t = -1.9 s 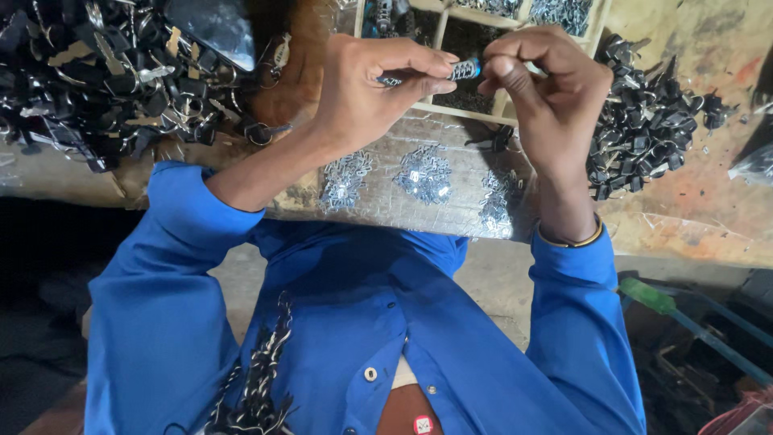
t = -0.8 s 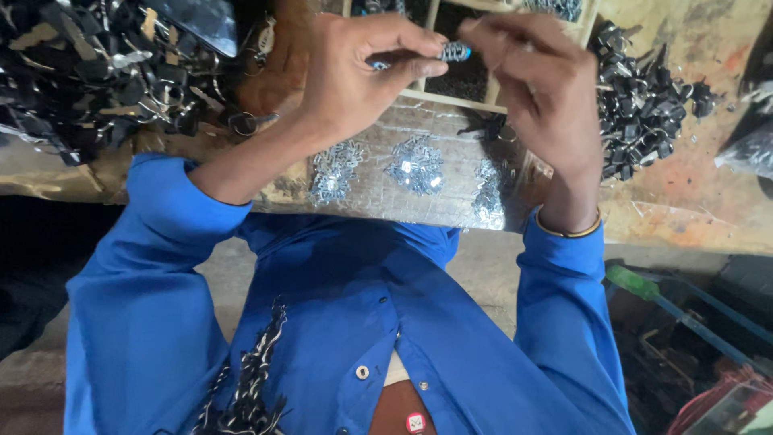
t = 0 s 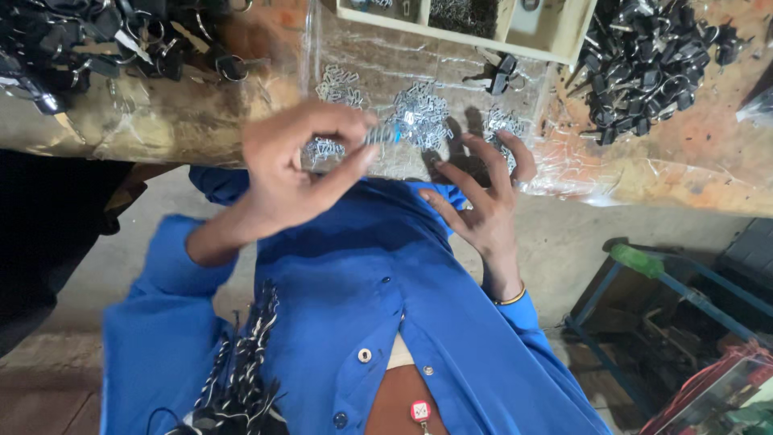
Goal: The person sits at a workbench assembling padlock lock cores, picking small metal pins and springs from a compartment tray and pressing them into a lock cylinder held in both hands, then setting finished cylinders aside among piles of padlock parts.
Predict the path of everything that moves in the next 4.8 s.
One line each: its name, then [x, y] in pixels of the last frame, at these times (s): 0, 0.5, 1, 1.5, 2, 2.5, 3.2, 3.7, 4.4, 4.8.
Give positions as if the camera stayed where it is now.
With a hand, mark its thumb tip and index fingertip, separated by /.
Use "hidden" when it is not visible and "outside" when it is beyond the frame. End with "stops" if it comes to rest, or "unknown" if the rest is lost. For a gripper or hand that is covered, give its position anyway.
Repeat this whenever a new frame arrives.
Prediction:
blue-tipped metal lock cylinder: [385, 133] [383, 181] [390, 174] stops
left hand: [372, 144]/[365, 130] [377, 192]/[373, 174] [381, 188]/[377, 171] stops
right hand: [423, 191]/[443, 168] [432, 189]/[432, 182] [410, 180]/[435, 163] [406, 185]/[409, 172] [432, 192]/[436, 186] [406, 182]/[414, 178] [456, 174]/[473, 150] [441, 192]/[446, 190] [404, 188]/[413, 179] [450, 163]/[474, 139]

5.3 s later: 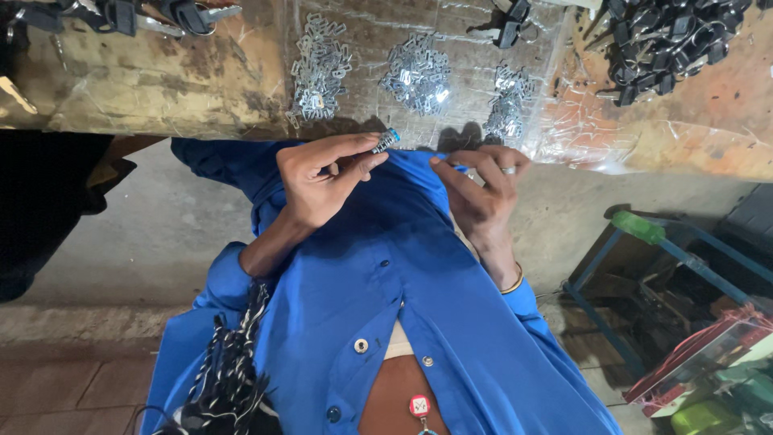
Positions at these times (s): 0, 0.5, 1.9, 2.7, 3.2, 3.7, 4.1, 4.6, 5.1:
blue-tipped metal lock cylinder: [385, 141] [384, 142] [366, 135] [359, 138] [342, 144] [261, 148] [283, 147] [312, 146] [354, 139]
left hand: [377, 159]/[371, 140] [376, 160]/[371, 138] [359, 154]/[351, 135] [341, 153]/[343, 137] [327, 159]/[322, 148] [261, 164]/[243, 154] [282, 165]/[267, 152] [307, 165]/[297, 151] [344, 156]/[340, 138]
right hand: [436, 164]/[434, 161] [393, 153]/[406, 146] [403, 157]/[408, 151] [363, 156]/[378, 139] [352, 159]/[346, 148] [324, 160]/[326, 131] [341, 160]/[331, 144] [361, 136]/[366, 136] [403, 142]/[404, 134]

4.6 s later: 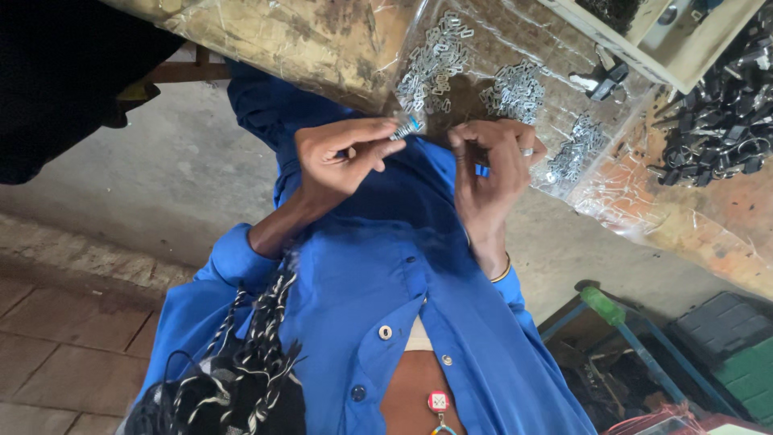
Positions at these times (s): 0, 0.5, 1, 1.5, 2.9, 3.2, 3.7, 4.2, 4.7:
blue-tipped metal lock cylinder: [406, 128] [444, 135] [447, 132] [451, 133] [457, 165] [456, 160] hidden hidden hidden
black-headed keys on a ring: [606, 80] [606, 80] [606, 80] [606, 80] hidden [518, 176] [607, 163] [686, 150] hidden
left hand: [393, 144]/[391, 128] [428, 148]/[432, 130] [434, 149]/[437, 128] [423, 147]/[436, 129] [447, 160]/[398, 141] [447, 156]/[397, 139] [437, 224]/[422, 200] [495, 72]/[496, 59] outside
right hand: [453, 134]/[462, 135] [489, 152]/[494, 144] [481, 155]/[501, 143] [451, 155]/[473, 145] [643, 147]/[666, 147] [495, 176]/[515, 162] [620, 185]/[634, 164] [724, 133]/[746, 123] [725, 152]/[740, 149]

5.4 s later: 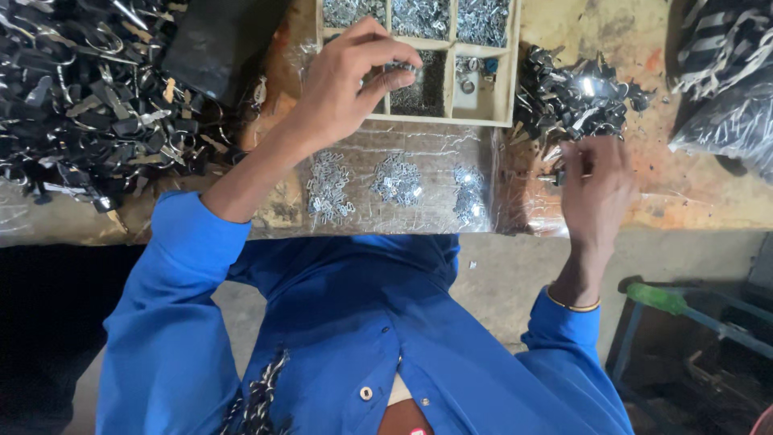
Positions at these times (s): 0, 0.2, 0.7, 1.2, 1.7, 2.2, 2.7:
black-headed keys on a ring: [568, 166] [495, 151] [466, 145] [448, 134] stops
left hand: [411, 80]/[415, 64] [411, 83]/[411, 59] [404, 82]/[397, 61] [395, 72]/[394, 51] [394, 70]/[392, 44] [395, 79]/[392, 55] [397, 81]/[392, 62]
right hand: [564, 149]/[574, 158] [496, 151]/[513, 157] [442, 131]/[447, 117] [421, 77]/[418, 62] [418, 82]/[423, 69] [422, 54]/[427, 49] [409, 68]/[406, 61]

